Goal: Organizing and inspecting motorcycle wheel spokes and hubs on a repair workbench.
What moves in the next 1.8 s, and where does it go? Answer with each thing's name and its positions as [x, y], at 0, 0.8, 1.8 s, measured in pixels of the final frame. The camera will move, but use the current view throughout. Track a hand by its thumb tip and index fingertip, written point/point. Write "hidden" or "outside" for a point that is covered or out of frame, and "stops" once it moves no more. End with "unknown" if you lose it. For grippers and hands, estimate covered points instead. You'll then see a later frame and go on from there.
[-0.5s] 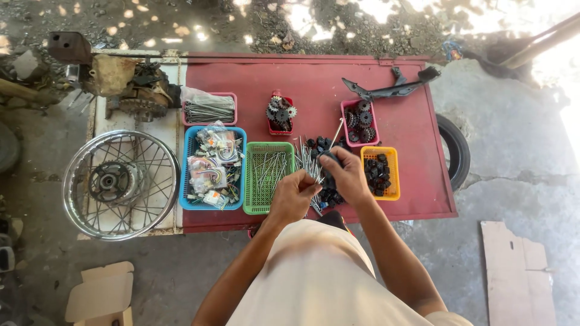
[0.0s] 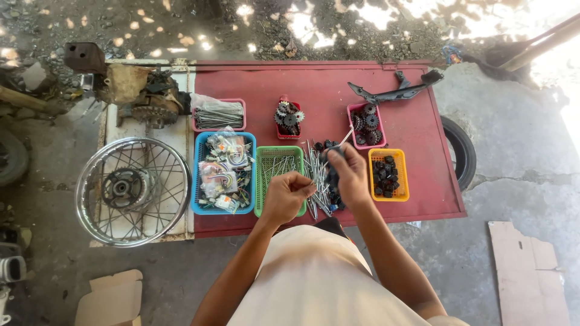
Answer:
right hand: [331, 151]/[326, 157] [324, 161]/[323, 168] [323, 161]/[324, 169]

